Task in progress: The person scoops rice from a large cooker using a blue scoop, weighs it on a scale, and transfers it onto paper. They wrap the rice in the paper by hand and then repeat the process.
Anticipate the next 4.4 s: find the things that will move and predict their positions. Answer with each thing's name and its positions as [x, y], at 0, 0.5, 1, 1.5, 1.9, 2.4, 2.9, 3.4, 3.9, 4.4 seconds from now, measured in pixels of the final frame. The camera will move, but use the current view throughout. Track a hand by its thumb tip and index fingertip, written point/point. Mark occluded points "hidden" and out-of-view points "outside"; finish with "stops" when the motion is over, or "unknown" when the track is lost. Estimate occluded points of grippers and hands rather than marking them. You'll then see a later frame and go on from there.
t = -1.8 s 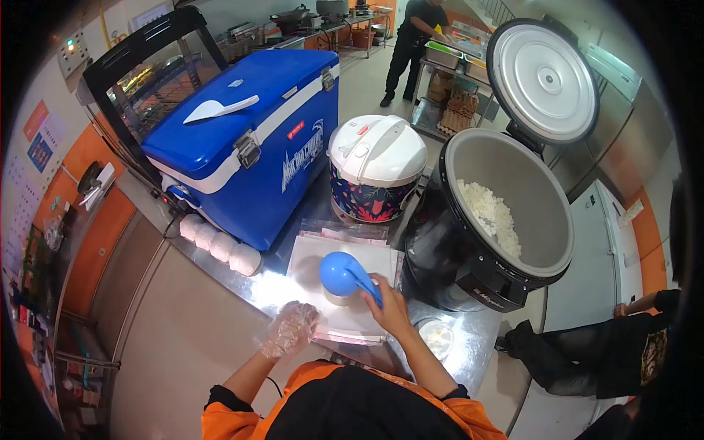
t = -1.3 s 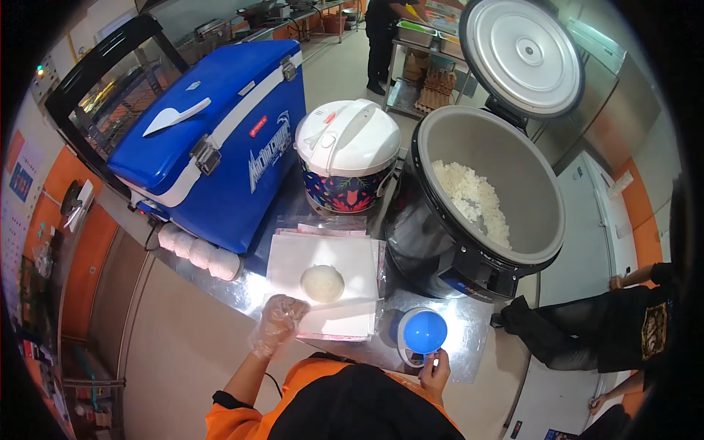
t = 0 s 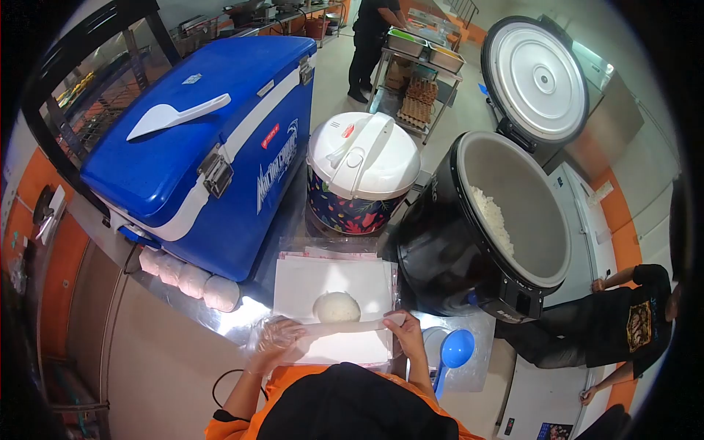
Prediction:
white wrapping paper sheet: [334, 299] [335, 299] [335, 297] [337, 299] [335, 300] [335, 301] [346, 310] [345, 312] [340, 316] [339, 312]
left hand: [301, 337]/[304, 332] [291, 319]/[294, 304] [316, 331]/[312, 310] [314, 316]/[310, 298] [291, 279]/[283, 268] [298, 285]/[297, 277] [330, 291]/[336, 286] [328, 303]/[333, 297] [332, 317]/[335, 311] [311, 318]/[316, 311]
right hand: [386, 319]/[388, 314] [388, 311]/[389, 315] [359, 332]/[360, 319] [374, 311]/[367, 297] [387, 300]/[384, 290] [360, 279]/[355, 270] [368, 299]/[367, 295] [342, 325]/[341, 315] [346, 325]/[347, 315] [362, 319]/[361, 312]

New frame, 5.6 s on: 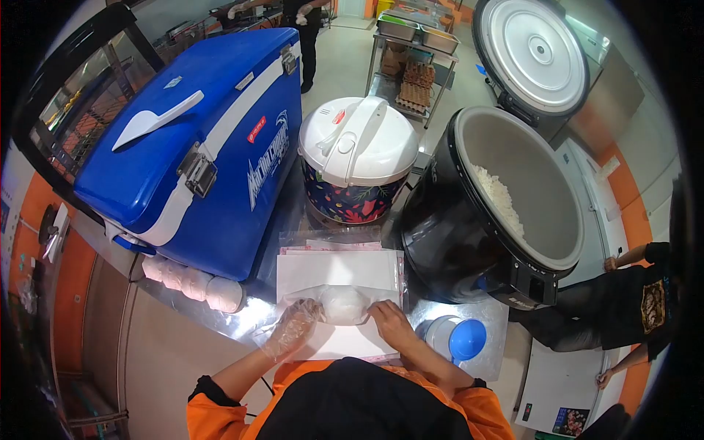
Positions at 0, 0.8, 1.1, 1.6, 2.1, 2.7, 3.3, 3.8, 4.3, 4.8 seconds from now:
white wrapping paper sheet: [342, 305] [343, 307] [342, 308] [343, 307] [343, 308] [343, 314] [354, 303] [352, 309] [347, 319] [339, 329]
molded rice portion: [342, 305] [343, 307] [342, 308] [343, 307] [343, 308] [343, 314] [354, 303] [352, 309] [347, 320] [339, 329]
left hand: [316, 311]/[317, 311] [310, 304]/[310, 295] [317, 320]/[316, 308] [320, 311]/[306, 301] [314, 301]/[306, 300] [326, 315]/[312, 307] [332, 312]/[316, 313] [343, 330]/[326, 326] [340, 339]/[348, 329] [328, 317]/[338, 316]
right hand: [377, 318]/[370, 308] [369, 304]/[370, 304] [372, 309]/[371, 306] [371, 301]/[376, 299] [366, 309]/[377, 295] [366, 320]/[367, 308] [376, 302]/[377, 293] [382, 296]/[367, 292] [369, 298]/[354, 293] [353, 305]/[341, 305]

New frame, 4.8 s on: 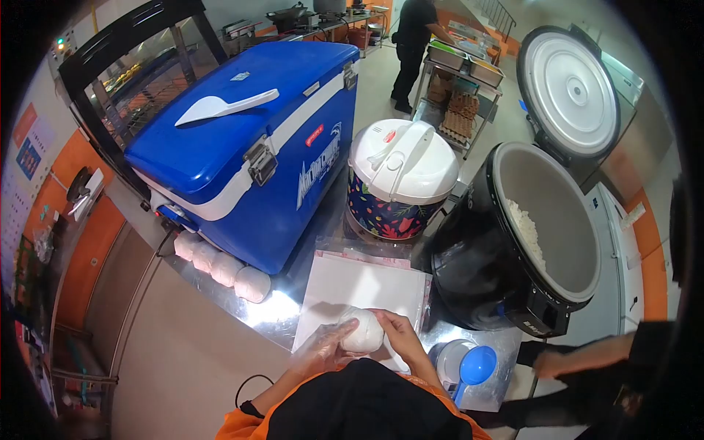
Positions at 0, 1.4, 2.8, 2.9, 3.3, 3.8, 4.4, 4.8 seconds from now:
blue plastic scoop: [475, 368] hidden [634, 282] [599, 229] [509, 204] [514, 261] [507, 222] [508, 231]
white wrapping paper sheet: [361, 332] [279, 305] stops
molded rice portion: hidden hidden hidden hidden hidden [511, 270] [501, 214] [503, 230]
left hand: [353, 318]/[362, 321] [287, 318]/[273, 296] [433, 298]/[423, 268] [453, 295]/[441, 253] [484, 295]/[468, 240] [486, 289]/[472, 237] [482, 290]/[467, 235] [480, 288]/[466, 233]
right hand: [379, 312]/[366, 311] [331, 329]/[341, 314] [640, 305]/[646, 293] [619, 250]/[621, 234] [528, 211]/[528, 210] [533, 254]/[533, 258] [525, 242]/[522, 246] [532, 231]/[532, 241]

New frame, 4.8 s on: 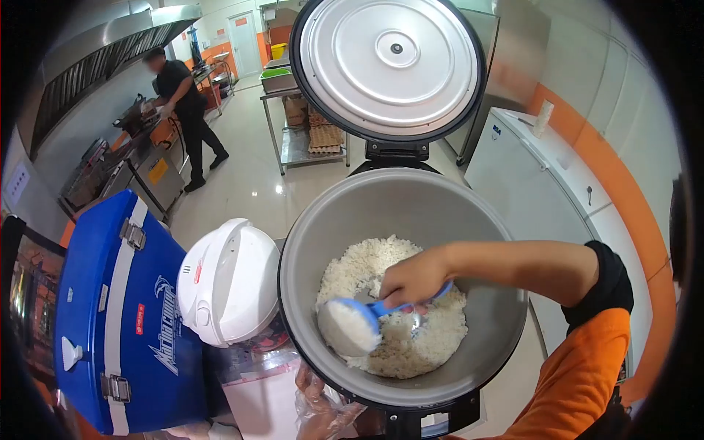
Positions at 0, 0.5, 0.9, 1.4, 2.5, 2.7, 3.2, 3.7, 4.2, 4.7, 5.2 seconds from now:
blue plastic scoop: [360, 319] [380, 318] [384, 341] [351, 334] [405, 276] [404, 258] [354, 312] [372, 302] [346, 334] [338, 334] [392, 283]
molded rice portion: [348, 329] [379, 329] [379, 351] [342, 342] [390, 270] [390, 253] [339, 312] [360, 300] [365, 293] [371, 286] [377, 279]
left hand: [356, 392]/[299, 361] [362, 390]/[310, 357] [364, 389]/[314, 356] [364, 388]/[314, 355] [344, 432]/[303, 414] [326, 438]/[289, 422] [315, 435]/[284, 418] [319, 433]/[289, 415] [375, 415]/[305, 370] [365, 395]/[308, 352] [339, 417]/[299, 385]
right hand: [389, 308]/[400, 312] [401, 301]/[404, 298] [407, 315]/[420, 311] [391, 338]/[395, 338] [444, 292]/[448, 299] [453, 281]/[452, 272] [393, 323]/[401, 320] [414, 306]/[419, 309] [380, 337]/[384, 329] [362, 356]/[363, 357] [433, 297]/[454, 304]

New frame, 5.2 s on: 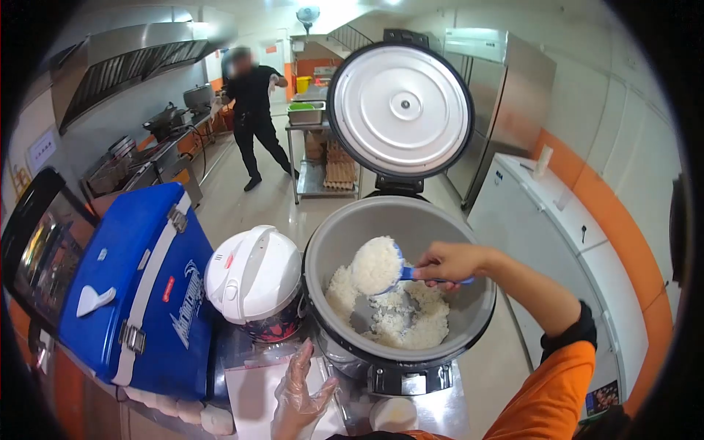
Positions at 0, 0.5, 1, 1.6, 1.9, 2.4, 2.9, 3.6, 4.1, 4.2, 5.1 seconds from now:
blue plastic scoop: [386, 268] [448, 318] [429, 417] [401, 411] [402, 411] [405, 411] [405, 411] [405, 410] [325, 435] [310, 426] [266, 417]
molded rice portion: [376, 265] [440, 311] [426, 414] [398, 407] [398, 407] [400, 408] [400, 408] [402, 405] [322, 429] [306, 421] hidden
left hand: [336, 379]/[308, 344] [312, 439]/[285, 414] outside outside outside outside outside outside outside/[258, 424] outside/[263, 424] [251, 422]/[240, 408]
right hand: [415, 278]/[431, 287] [482, 337]/[486, 348] [445, 429]/[443, 432] [417, 422]/[422, 412] [425, 420]/[425, 408] [443, 413]/[438, 409] [440, 412]/[435, 412] [417, 411]/[413, 425] [353, 435]/outside [339, 428]/outside [283, 422]/[291, 415]

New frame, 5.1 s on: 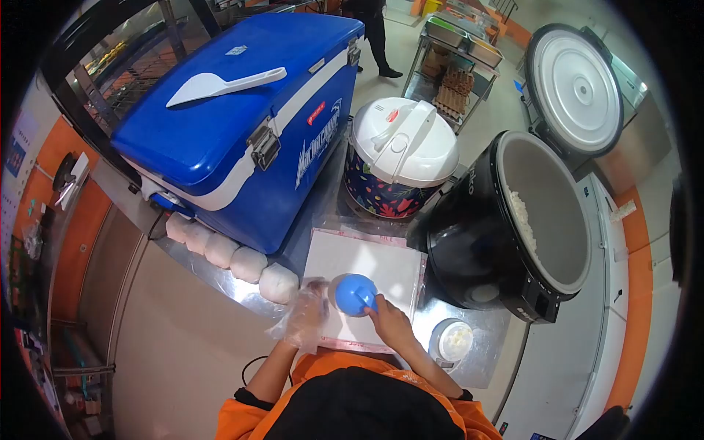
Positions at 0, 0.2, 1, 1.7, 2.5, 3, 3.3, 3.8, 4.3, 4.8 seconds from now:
blue plastic scoop: [356, 296] [351, 292] [359, 290] [360, 291] [436, 334] [461, 333] stops
left hand: [326, 298]/[323, 277] [333, 316]/[320, 280] [338, 319]/[324, 282] [340, 339]/[333, 298] [337, 344]/[344, 324] [358, 345]/[365, 330] [367, 338]/[373, 328] [358, 326]/[376, 327] [366, 341]/[374, 331] [386, 361]/[386, 320]
right hand: [368, 307]/[378, 301] [362, 305]/[371, 299] [385, 300]/[383, 293] [388, 299]/[384, 288] [450, 345]/[457, 338] [456, 350]/[458, 351] [467, 351]/[475, 356] [428, 355]/[429, 350] [405, 349]/[405, 343] [405, 343]/[406, 339]

